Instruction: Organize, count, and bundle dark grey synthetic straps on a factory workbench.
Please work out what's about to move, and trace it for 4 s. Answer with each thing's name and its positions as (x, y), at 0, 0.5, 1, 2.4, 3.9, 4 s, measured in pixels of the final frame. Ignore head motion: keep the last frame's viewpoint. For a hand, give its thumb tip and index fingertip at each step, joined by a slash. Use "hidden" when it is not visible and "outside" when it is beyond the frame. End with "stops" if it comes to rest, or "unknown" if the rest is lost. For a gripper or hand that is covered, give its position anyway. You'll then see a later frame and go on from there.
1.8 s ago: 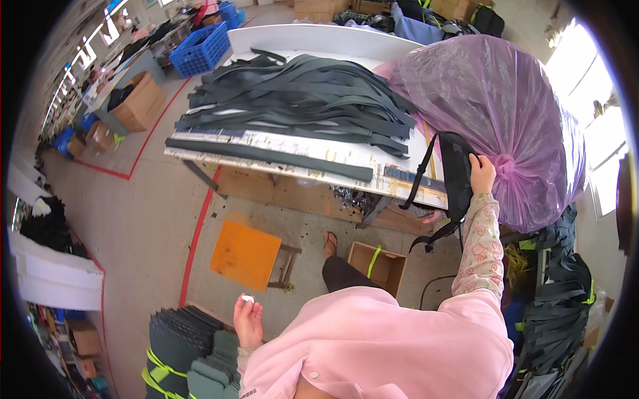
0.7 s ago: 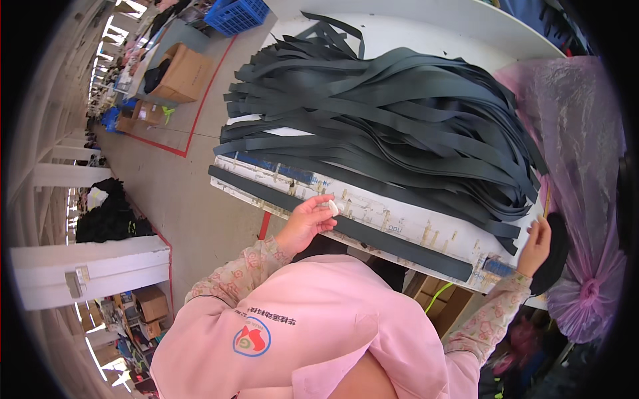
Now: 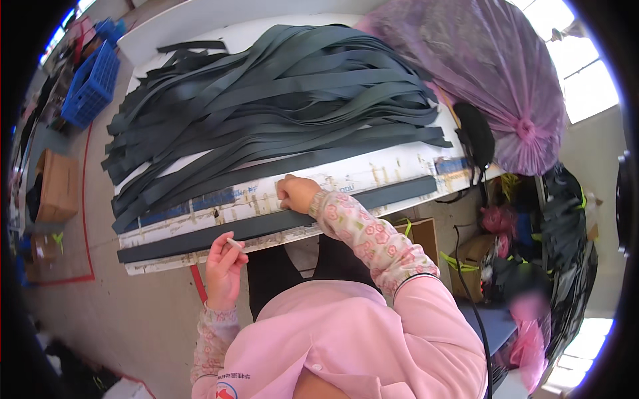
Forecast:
white tailor's chalk: (235, 243) (259, 257) (304, 246) hidden hidden hidden
white tailor's chalk: hidden (371, 231) (367, 221) (332, 250) (128, 228) (129, 228)
narrow stack of dark grey straps: (280, 221) (280, 221) (280, 221) (280, 221) (151, 235) (151, 237)
left hand: (237, 249)/(234, 234) (258, 263)/(256, 249) (304, 252)/(303, 237) (330, 253)/(329, 242) (141, 253)/(137, 249) (141, 252)/(137, 249)
right hand: (285, 206)/(287, 197) (372, 235)/(372, 229) (366, 222)/(366, 221) (338, 252)/(337, 247) (156, 253)/(126, 225) (157, 253)/(128, 226)

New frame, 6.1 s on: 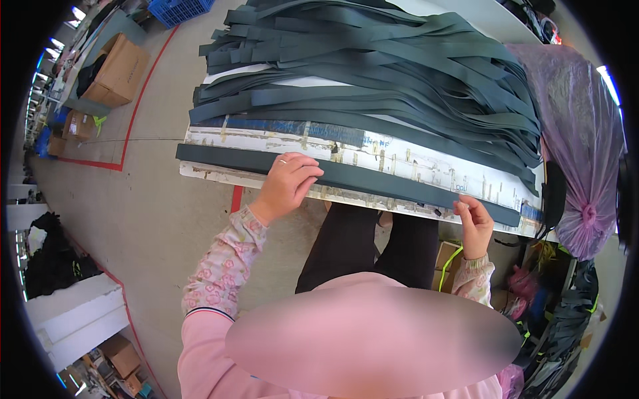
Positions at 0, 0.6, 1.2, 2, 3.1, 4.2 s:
white tailor's chalk: (456, 204) (501, 206) hidden hidden hidden (501, 189)
narrow stack of dark grey straps: (349, 178) (391, 184) (439, 190) (441, 185) (431, 178) (377, 181)
left hand: (316, 179)/(321, 174) (313, 181)/(317, 176) (290, 175)/(294, 170) (279, 168)/(287, 164) (281, 163)/(286, 161) (313, 180)/(320, 176)
right hand: (461, 207)/(461, 197) (487, 222)/(502, 205) (488, 209)/(506, 202) (500, 217)/(511, 186) (483, 191)/(504, 181) (504, 192)/(507, 183)

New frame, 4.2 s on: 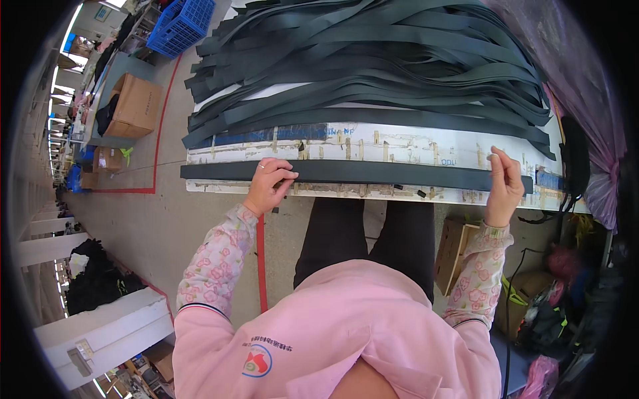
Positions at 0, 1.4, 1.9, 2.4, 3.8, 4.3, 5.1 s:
white tailor's chalk: (491, 157) (437, 146) (353, 157) (312, 175) (403, 179) (399, 176) hidden
narrow stack of dark grey straps: (354, 172) (342, 168) (320, 168) (308, 165) (353, 168) (365, 168) (383, 169)
left hand: (290, 181)/(294, 176) (300, 180)/(300, 172) (302, 179)/(300, 172) (303, 177)/(302, 173) (297, 177)/(298, 169) unknown
right hand: (496, 160)/(498, 149) (436, 149)/(441, 150) (356, 164)/(360, 158) (314, 178)/(314, 170) (407, 180)/(408, 176) (402, 180)/(402, 176) (339, 205)/(333, 194)

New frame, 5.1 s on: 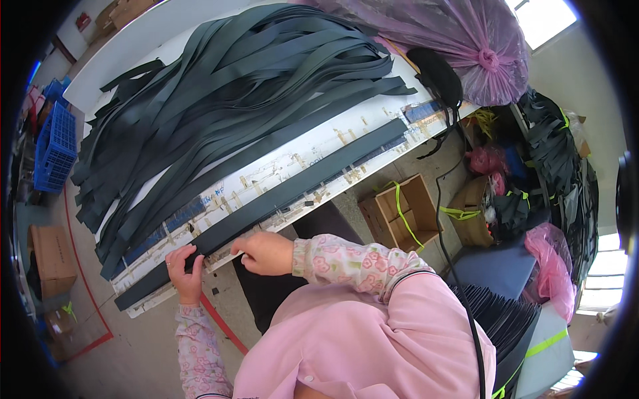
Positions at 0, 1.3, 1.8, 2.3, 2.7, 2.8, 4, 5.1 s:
white tailor's chalk: hidden (220, 241) (232, 230) (213, 247) (213, 246) (215, 249) (283, 205) (213, 246)
narrow stack of dark grey straps: (268, 203) (210, 236) (214, 238) (207, 239) (206, 240) (207, 240) (241, 220) (208, 239)
right hand: (249, 258)/(239, 252) (220, 241)/(208, 237) (232, 231)/(225, 225) (214, 247)/(212, 242) (214, 245)/(213, 241) (216, 244)/(214, 241) (286, 202)/(284, 199) (214, 245)/(212, 241)

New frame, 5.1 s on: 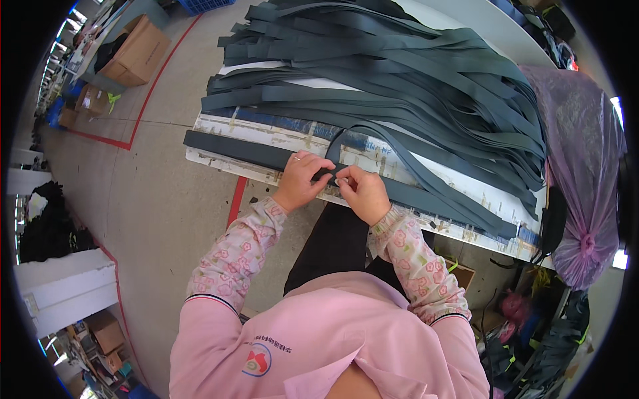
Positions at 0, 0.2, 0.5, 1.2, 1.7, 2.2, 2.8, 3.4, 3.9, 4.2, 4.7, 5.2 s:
white tailor's chalk: (339, 182) (336, 181) (335, 179) (422, 206) (416, 205) (416, 204) (422, 207) (378, 192) (338, 178) (335, 178) (383, 185) (419, 205)
narrow stack of dark grey straps: (339, 173) (338, 171) (336, 171) (368, 182) (374, 185) (378, 185) (382, 186) (396, 183) (338, 170) (335, 171) (350, 177) (376, 184)
right hand: (341, 182)/(342, 178) (339, 181)/(340, 177) (339, 179)/(340, 175) (425, 205)/(425, 204) (419, 207)/(420, 206) (420, 205)/(420, 204) (423, 208)/(421, 205) (351, 174)/(356, 143) (340, 180)/(341, 175) (337, 179)/(339, 174) (385, 185)/(383, 182) (422, 207)/(423, 204)

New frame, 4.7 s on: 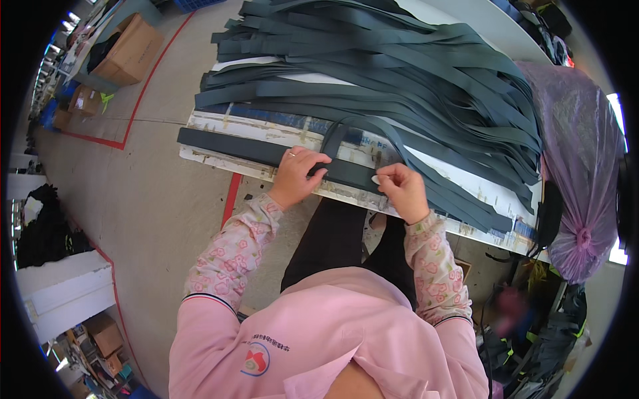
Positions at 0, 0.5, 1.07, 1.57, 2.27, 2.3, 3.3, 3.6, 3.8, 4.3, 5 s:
white tailor's chalk: (376, 180) (414, 199) (409, 197) (378, 189) (329, 176) (328, 176) (412, 200) (410, 198) (410, 198) (409, 197) hidden
narrow stack of dark grey straps: (343, 172) (370, 179) (368, 179) (376, 179) (332, 166) (331, 167) (366, 179) (368, 178) (368, 179) (369, 179) (366, 156)
left hand: (323, 171)/(326, 161) (319, 178)/(318, 161) (316, 176)/(316, 160) (307, 166)/(311, 159) (320, 171)/(325, 161) (320, 171)/(325, 161) (321, 179)/(321, 163) (318, 178)/(319, 163) (317, 178)/(318, 163) (313, 175)/(314, 160) (310, 165)/(318, 160)
right hand: (378, 179)/(377, 176) (417, 201)/(418, 198) (413, 197)/(413, 196) (332, 203)/(326, 180) (332, 176)/(333, 172) (332, 176)/(332, 172) (416, 201)/(416, 199) (413, 200)/(413, 199) (413, 199)/(414, 199) (411, 199)/(410, 196) (336, 160)/(337, 144)

